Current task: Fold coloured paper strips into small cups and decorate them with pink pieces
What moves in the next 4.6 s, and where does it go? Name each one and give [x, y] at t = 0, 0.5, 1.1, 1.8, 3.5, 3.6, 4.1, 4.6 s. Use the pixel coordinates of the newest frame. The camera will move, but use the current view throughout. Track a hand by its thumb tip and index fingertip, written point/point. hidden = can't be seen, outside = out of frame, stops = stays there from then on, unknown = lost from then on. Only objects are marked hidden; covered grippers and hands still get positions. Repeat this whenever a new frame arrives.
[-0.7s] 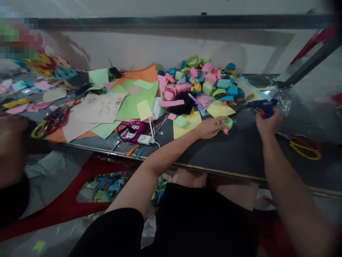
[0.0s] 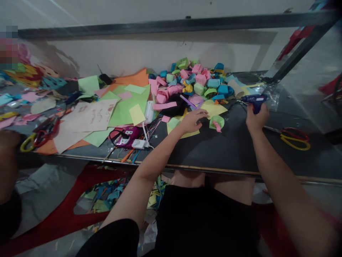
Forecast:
green paper cup with pink strip: [217, 124] [217, 125] [213, 125] [213, 126] [258, 107] stops
blue hot glue gun: [255, 101] [249, 102] [243, 102] [237, 105] [243, 105] stops
pale pink sheet with drawings: [94, 116] [94, 116] [94, 116] [94, 116] hidden [200, 122] [214, 140] [214, 138]
purple pen: hidden hidden hidden hidden hidden hidden [211, 92] [224, 106]
left hand: [198, 123]/[209, 118] [215, 126]/[215, 128] [211, 123]/[213, 123] [212, 123]/[213, 124] unknown
right hand: [249, 106]/[255, 105] [242, 107]/[246, 107] [238, 108]/[242, 109] [234, 112]/[239, 112] [239, 94]/[235, 93] [220, 99]/[215, 97] [209, 99]/[207, 95] [214, 100]/[222, 109]

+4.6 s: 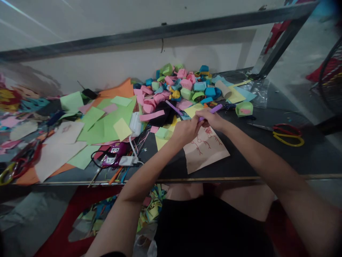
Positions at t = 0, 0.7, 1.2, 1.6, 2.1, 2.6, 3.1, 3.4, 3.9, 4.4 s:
pale pink sheet with drawings: [205, 146] [210, 152] [210, 155] stops
purple pen: [211, 112] [218, 122] [217, 121] [217, 121] [219, 120] [219, 121] [220, 121] [219, 121] [219, 121] [218, 124]
left hand: [196, 122]/[191, 123] [207, 145]/[208, 134] [206, 144]/[205, 135] [207, 145]/[204, 135] [206, 144]/[204, 135] [206, 144]/[204, 135] [206, 144]/[204, 135] [206, 144]/[204, 135] [206, 145]/[204, 137] [205, 144]/[204, 138]
right hand: [197, 108]/[208, 116] [202, 123]/[209, 124] [206, 124]/[211, 127] [206, 123]/[211, 126] [210, 124]/[213, 126] [211, 126]/[215, 127] [210, 124]/[215, 126] [210, 125]/[214, 126] [211, 126]/[216, 127] [208, 131]/[216, 130]

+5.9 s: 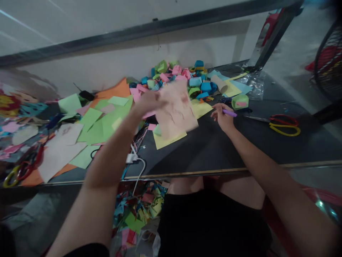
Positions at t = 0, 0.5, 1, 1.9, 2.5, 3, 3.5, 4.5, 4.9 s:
green paper cup with pink strip: [240, 102] [240, 102] [240, 102] [240, 102] [240, 102] [240, 102] [239, 103] [198, 124] [197, 124]
pale pink sheet with drawings: [175, 109] [126, 86] [127, 92] stops
purple pen: [228, 112] [225, 113] [218, 111] [208, 117] [209, 120] [180, 110] [173, 107] stops
left hand: [165, 100]/[157, 101] [138, 84]/[127, 86] [190, 105]/[190, 108] [199, 118]/[201, 116] [199, 119]/[201, 122] [193, 112]/[188, 105] [194, 117]/[198, 115] [195, 120]/[198, 119] [196, 123]/[198, 118]
right hand: [217, 103]/[213, 108] [213, 106]/[210, 111] [212, 105]/[214, 112] [209, 106]/[211, 114] [205, 111]/[209, 118] [215, 103]/[220, 98] [240, 99]/[238, 98] [197, 122]/[200, 116] [195, 124]/[197, 117]

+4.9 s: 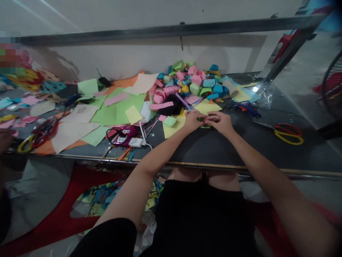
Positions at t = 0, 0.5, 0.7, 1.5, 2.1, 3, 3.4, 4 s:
blue hot glue gun: [246, 108] [246, 108] [246, 108] [243, 105] [227, 103] [225, 106] [229, 102] [248, 107]
left hand: [204, 122]/[206, 117] [203, 118]/[206, 118] [204, 117]/[206, 118] [199, 119]/[199, 117] [203, 119]/[203, 121] [203, 119]/[203, 119] [203, 119]/[203, 119] [205, 115]/[203, 116]
right hand: [204, 121]/[206, 115] [207, 114]/[208, 113] [216, 108]/[215, 109] [239, 106]/[247, 105] [223, 110]/[226, 101] [224, 110]/[225, 103] [227, 108]/[231, 101] [213, 112]/[211, 107]

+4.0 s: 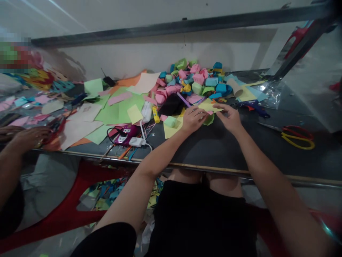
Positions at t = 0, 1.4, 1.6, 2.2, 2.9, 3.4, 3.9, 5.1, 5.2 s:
green paper cup with pink strip: [209, 118] [215, 125] [214, 126] [213, 128] [213, 129] [213, 128] [211, 129] [209, 129] [209, 128]
light green paper cup: [171, 122] hidden [189, 111] [204, 118] [208, 119] [208, 117] [212, 115] stops
left hand: [207, 115]/[205, 116] [186, 112]/[181, 115] [193, 108]/[190, 111] [200, 110]/[209, 114] [205, 111]/[212, 113] [204, 111]/[210, 111] [209, 117]/[209, 114] [158, 111]/[153, 109] [158, 114]/[155, 111]
right hand: [215, 112]/[213, 107] [210, 114]/[211, 116] [208, 116]/[209, 119] [206, 118]/[208, 121] [211, 118]/[213, 119] [210, 120]/[208, 106] [212, 116]/[213, 118] [208, 119]/[209, 109] [207, 119]/[210, 107]

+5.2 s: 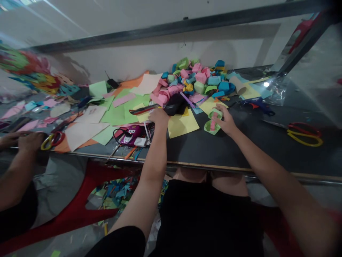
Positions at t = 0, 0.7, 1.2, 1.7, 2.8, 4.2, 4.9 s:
yellow glue stick: [160, 109] [218, 113] [217, 115] [214, 111] [234, 114] [222, 119] [226, 111]
yellow glue stick cap: hidden hidden [211, 113] [203, 110] [176, 101] hidden [172, 102]
small white inner cap: hidden hidden hidden hidden [233, 108] [178, 108] [221, 111]
left hand: [161, 113]/[158, 111] [212, 117]/[213, 106] [207, 106]/[209, 107] [209, 116]/[207, 113] [176, 102]/[176, 97] [179, 112]/[179, 107] [224, 114]/[221, 108]
right hand: [211, 117]/[214, 105] [214, 116]/[217, 104] [207, 114]/[214, 121] [213, 115]/[214, 116] [236, 113]/[228, 117] [218, 122]/[219, 117] [220, 115]/[221, 109]

